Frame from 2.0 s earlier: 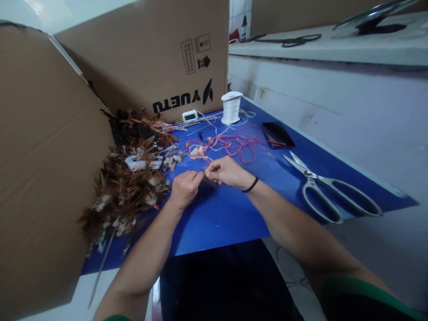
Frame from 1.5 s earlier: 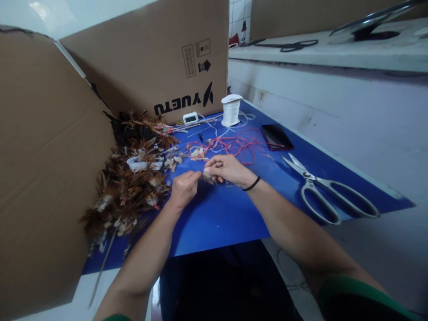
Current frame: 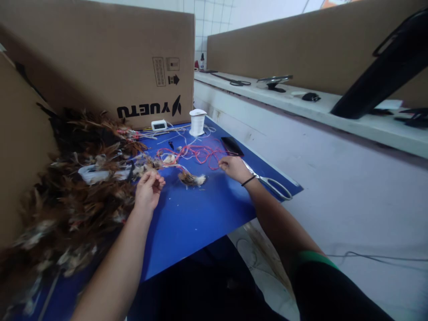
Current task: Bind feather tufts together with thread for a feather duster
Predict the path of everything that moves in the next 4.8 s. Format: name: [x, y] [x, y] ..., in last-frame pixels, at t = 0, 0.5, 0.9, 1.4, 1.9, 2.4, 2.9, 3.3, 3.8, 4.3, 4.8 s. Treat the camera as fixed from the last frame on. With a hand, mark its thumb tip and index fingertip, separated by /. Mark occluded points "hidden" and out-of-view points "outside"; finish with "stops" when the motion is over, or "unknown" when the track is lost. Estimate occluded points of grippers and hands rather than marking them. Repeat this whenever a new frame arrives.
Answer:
short length of white string: hidden hidden hidden hidden hidden [198, 146] [201, 141] [205, 141] [207, 141] [206, 144] [206, 140]
right hand: [222, 165]/[218, 166] [201, 166]/[200, 164] [196, 158]/[196, 160] [197, 140]/[194, 140] [208, 123]/[209, 123] [205, 150]/[205, 149] [209, 145]/[209, 146] [219, 147]/[220, 148] [218, 141]/[217, 142] [208, 139]/[214, 135] [209, 128]/[207, 131]

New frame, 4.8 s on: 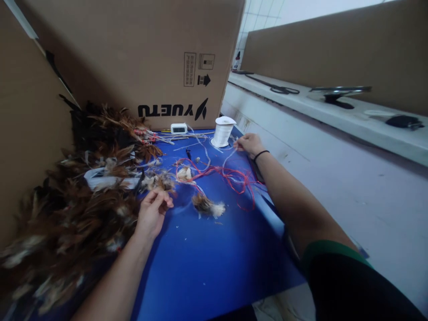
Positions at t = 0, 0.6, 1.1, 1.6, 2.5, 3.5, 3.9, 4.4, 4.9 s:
small tan and cream feather tuft: [159, 183] [158, 183] [161, 185] [179, 189] [185, 196] [198, 212] [189, 204] [196, 213] [183, 190]
short length of white string: [230, 154] [299, 91] [278, 202] [229, 233] [228, 240] [208, 203] [209, 243] [206, 217] [201, 244]
left hand: [166, 192]/[162, 199] [167, 194]/[161, 198] [166, 195]/[162, 197] [177, 202]/[173, 203] [183, 203]/[180, 204] [189, 209]/[192, 215] [178, 202]/[181, 205] [186, 211]/[187, 217] [173, 199]/[175, 201]
right hand: [237, 141]/[234, 144] [277, 101]/[275, 108] [241, 157]/[241, 163] [199, 200]/[196, 206] [192, 209]/[203, 216] [188, 197]/[188, 198] [184, 215]/[186, 216] [187, 202]/[188, 205] [182, 211]/[181, 216]

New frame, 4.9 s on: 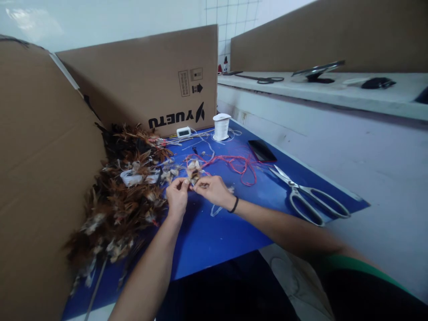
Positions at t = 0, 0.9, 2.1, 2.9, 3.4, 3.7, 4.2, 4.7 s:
small tan and cream feather tuft: [195, 172] [195, 172] [199, 168] [199, 169] [200, 172] [200, 177] [201, 181] [202, 183]
left hand: [188, 180]/[190, 182] [187, 178]/[188, 181] [187, 179]/[189, 174] [195, 181]/[195, 183] [196, 182]/[196, 184] [194, 181]/[194, 183] [194, 180]/[193, 183] [197, 180]/[195, 184]
right hand: [196, 187]/[196, 192] [192, 182]/[193, 183] [199, 174]/[201, 178] [199, 181]/[203, 183] [200, 184]/[201, 184] [199, 186]/[199, 185] [198, 187]/[200, 186] [199, 189]/[200, 189]

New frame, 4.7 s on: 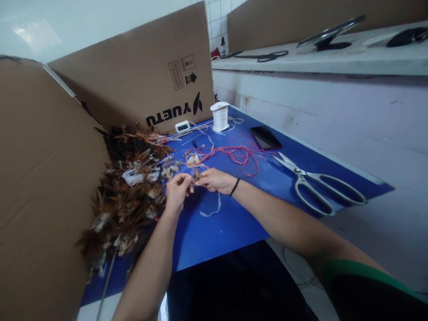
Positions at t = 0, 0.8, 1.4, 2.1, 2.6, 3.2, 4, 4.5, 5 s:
small tan and cream feather tuft: [199, 178] [202, 186] [205, 187] [208, 191] [203, 189] stops
short length of white string: [217, 206] [221, 197] [219, 196] [200, 167] [189, 172] stops
left hand: [192, 175]/[192, 180] [196, 179]/[190, 180] [199, 181]/[194, 181] [203, 183]/[198, 185] [199, 180]/[194, 181] [198, 179]/[194, 182] stops
right hand: [196, 184]/[196, 184] [199, 180]/[200, 184] [199, 177]/[203, 181] [206, 158]/[205, 149] [202, 182]/[196, 182] [200, 180]/[200, 183] [199, 179]/[200, 182] [197, 179]/[198, 181] [198, 186]/[199, 185]

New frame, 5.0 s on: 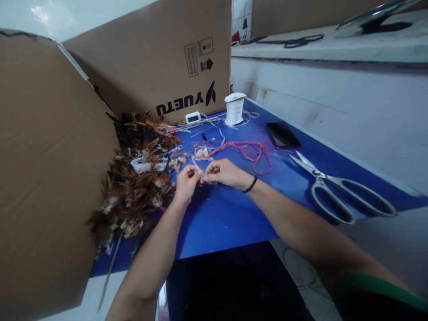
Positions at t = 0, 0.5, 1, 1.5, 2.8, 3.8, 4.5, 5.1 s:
small tan and cream feather tuft: [209, 180] [212, 178] [213, 177] [213, 176] [215, 178] [216, 186] stops
short length of white string: [197, 164] [197, 166] [199, 164] [201, 163] [208, 162] [209, 167] [200, 164] [199, 162]
left hand: [204, 170]/[199, 173] [207, 172]/[201, 171] [207, 174]/[202, 168] [204, 171]/[202, 169] [209, 176]/[206, 175] [213, 180]/[207, 179] [212, 178]/[208, 177] [211, 177]/[205, 175]
right hand: [206, 179]/[207, 178] [208, 176]/[208, 175] [207, 172]/[205, 173] [204, 169]/[206, 171] [207, 168]/[209, 169] [208, 174]/[208, 174] [210, 170]/[207, 171] [210, 174]/[211, 178]

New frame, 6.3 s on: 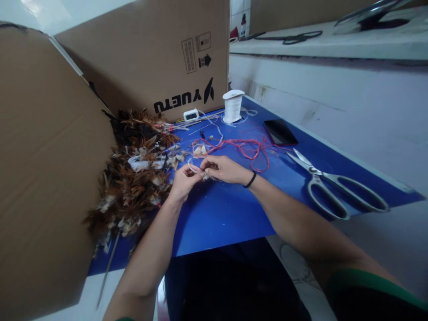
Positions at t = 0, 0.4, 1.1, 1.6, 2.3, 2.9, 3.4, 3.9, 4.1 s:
small tan and cream feather tuft: [211, 177] [212, 176] [213, 177] [212, 176] [213, 174] [209, 172] [211, 170] [208, 169] [199, 158]
short length of white string: [191, 161] [192, 162] [198, 160] [195, 160] [191, 159] [188, 162] [188, 165] [200, 169] [199, 177]
left hand: [207, 174]/[200, 172] [205, 172]/[199, 172] [204, 172]/[197, 171] [204, 171]/[195, 172] [201, 169]/[192, 170] [200, 170]/[190, 168] [196, 167]/[186, 163] [204, 172]/[206, 170] [198, 167]/[199, 166]
right hand: [208, 171]/[203, 172] [207, 172]/[205, 172] [208, 173]/[207, 175] [207, 172]/[206, 173] [209, 169]/[209, 172] [208, 165]/[208, 168] [208, 164]/[210, 167] [206, 167]/[209, 168] [209, 156]/[211, 159]

